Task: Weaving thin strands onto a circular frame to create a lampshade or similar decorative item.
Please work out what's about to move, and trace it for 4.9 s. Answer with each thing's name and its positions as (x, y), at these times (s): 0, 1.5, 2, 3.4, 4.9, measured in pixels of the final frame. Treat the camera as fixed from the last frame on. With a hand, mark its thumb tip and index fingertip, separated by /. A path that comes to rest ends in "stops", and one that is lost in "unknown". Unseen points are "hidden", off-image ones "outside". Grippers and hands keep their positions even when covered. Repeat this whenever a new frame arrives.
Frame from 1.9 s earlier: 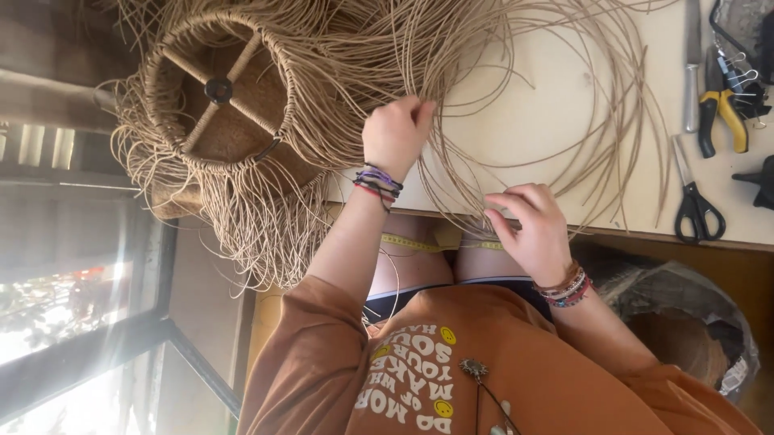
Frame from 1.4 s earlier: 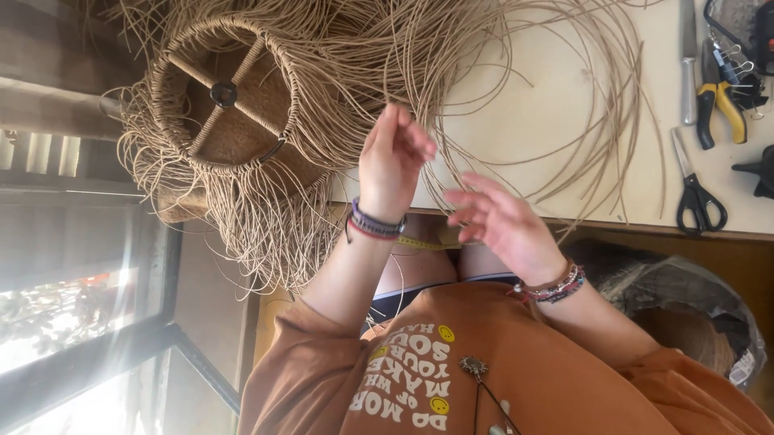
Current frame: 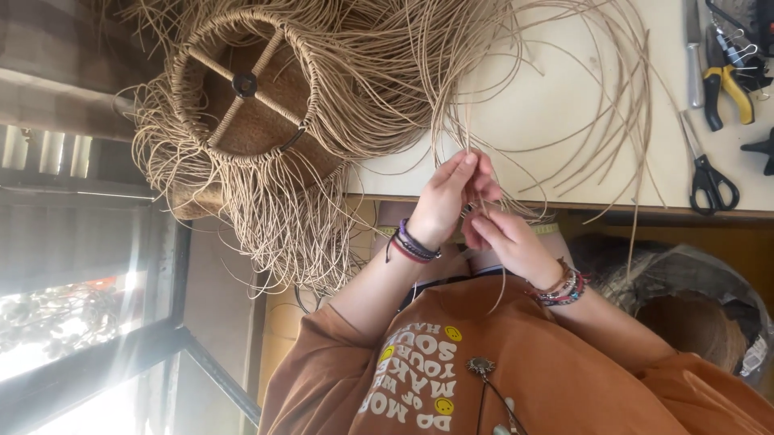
thin tan paper cord strand: (498, 248) (557, 325) (522, 289) (485, 227) (425, 227)
left hand: (470, 154)/(496, 169) (470, 172)/(491, 183) (472, 213)/(471, 201) (413, 254)/(429, 236) (345, 228)/(354, 230)
right hand: (467, 218)/(465, 236) (477, 212)/(475, 210) (501, 184)/(476, 194) (533, 221)/(537, 233) (492, 225)/(490, 225)

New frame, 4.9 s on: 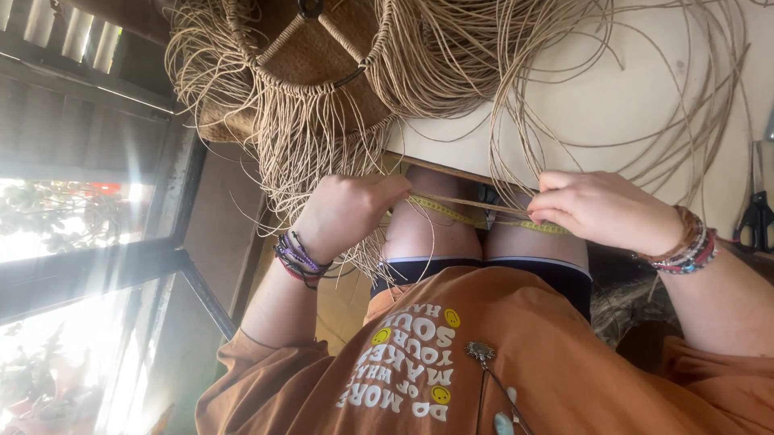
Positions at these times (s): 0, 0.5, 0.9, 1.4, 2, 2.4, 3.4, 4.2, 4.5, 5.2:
thin tan paper cord strand: (472, 204) (459, 189) (448, 212) (344, 81) (367, 104) (353, 74) (351, 121) (332, 84) (340, 87) (338, 130)
left hand: (391, 187)/(401, 191) (372, 179)/(385, 192) (378, 213)/(379, 159) (365, 121)/(338, 79) (380, 124)/(379, 126) (346, 56)/(348, 60) (326, 202)/(303, 146) (211, 18)/(255, 61) (207, 8)/(250, 48) (309, 154)/(350, 170)
right hand: (538, 217)/(533, 217) (524, 202)/(541, 206) (503, 173)/(479, 176) (351, 65)/(353, 69) (383, 108)/(369, 100) (373, 82)/(365, 75) (355, 116)/(347, 117) (362, 105)/(372, 118) (372, 112)/(380, 125) (345, 102)/(336, 79)

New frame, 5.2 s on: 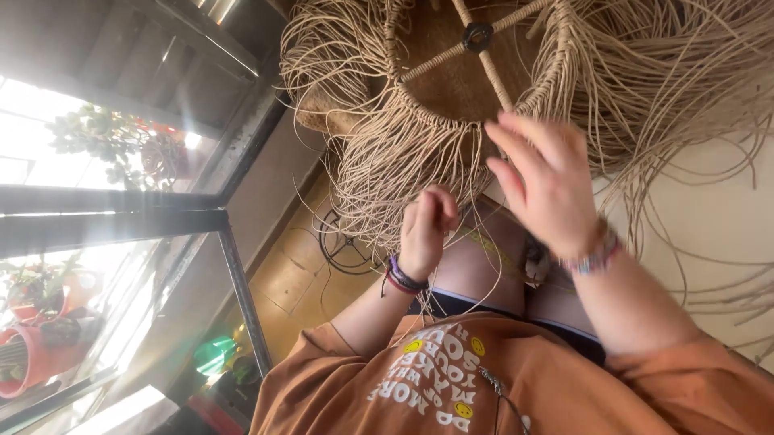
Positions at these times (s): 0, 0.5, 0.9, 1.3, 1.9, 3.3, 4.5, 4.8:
thin tan paper cord strand: hidden hidden hidden hidden (684, 210) (623, 397) (737, 265) (690, 383)
left hand: (423, 190)/(456, 216) (388, 214)/(410, 200) (520, 259)/(519, 273) (617, 218)/(595, 214) (692, 176)/(697, 204) (624, 272)/(621, 297) (692, 251)/(679, 266) (704, 203)/(721, 208)
right hand: (490, 158)/(487, 131) (472, 149)/(481, 114) (670, 277)/(675, 267) (682, 316)/(686, 307) (663, 344)/(651, 315) (756, 331)/(743, 295) outside/(764, 195) (682, 277)/(665, 306)

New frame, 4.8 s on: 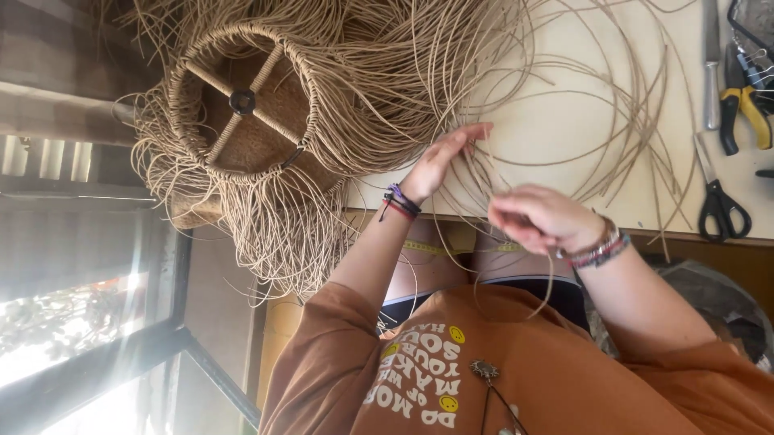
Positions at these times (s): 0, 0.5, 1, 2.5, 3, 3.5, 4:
thin tan paper cord strand: (547, 278) (468, 309) (474, 286) (449, 274) (452, 244) (449, 258) (431, 243)
left hand: (467, 131)/(493, 125) (473, 197)/(476, 210) (463, 197)/(486, 201) (394, 295)/(386, 249) (389, 259)/(401, 251) (371, 248)/(368, 250) (362, 262)/(365, 266)
right hand: (498, 194)/(499, 224) (514, 158)/(477, 159) (464, 242)/(456, 263) (509, 271)/(510, 271) (532, 242)/(512, 237) (540, 270)/(544, 280) (518, 238)/(527, 240)

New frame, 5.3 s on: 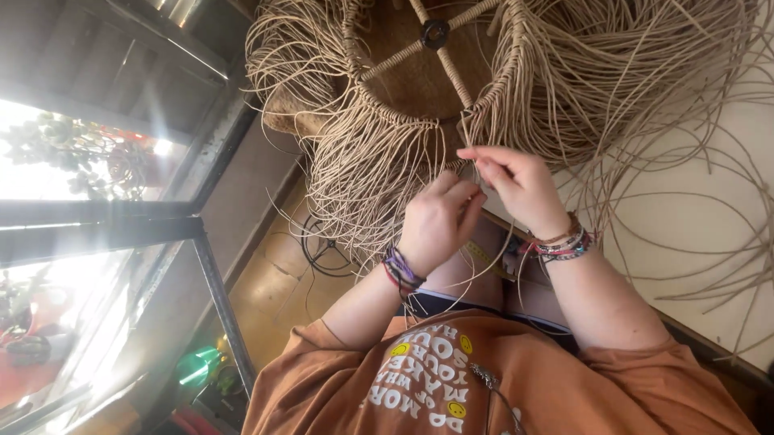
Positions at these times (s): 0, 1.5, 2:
thin tan paper cord strand: (472, 169) (453, 150) (452, 134)
left hand: (482, 200)/(477, 197) (447, 174)/(462, 171) (370, 36)/(381, 91)
right hand: (482, 161)/(464, 151) (457, 155)/(445, 157) (462, 149)/(470, 162)

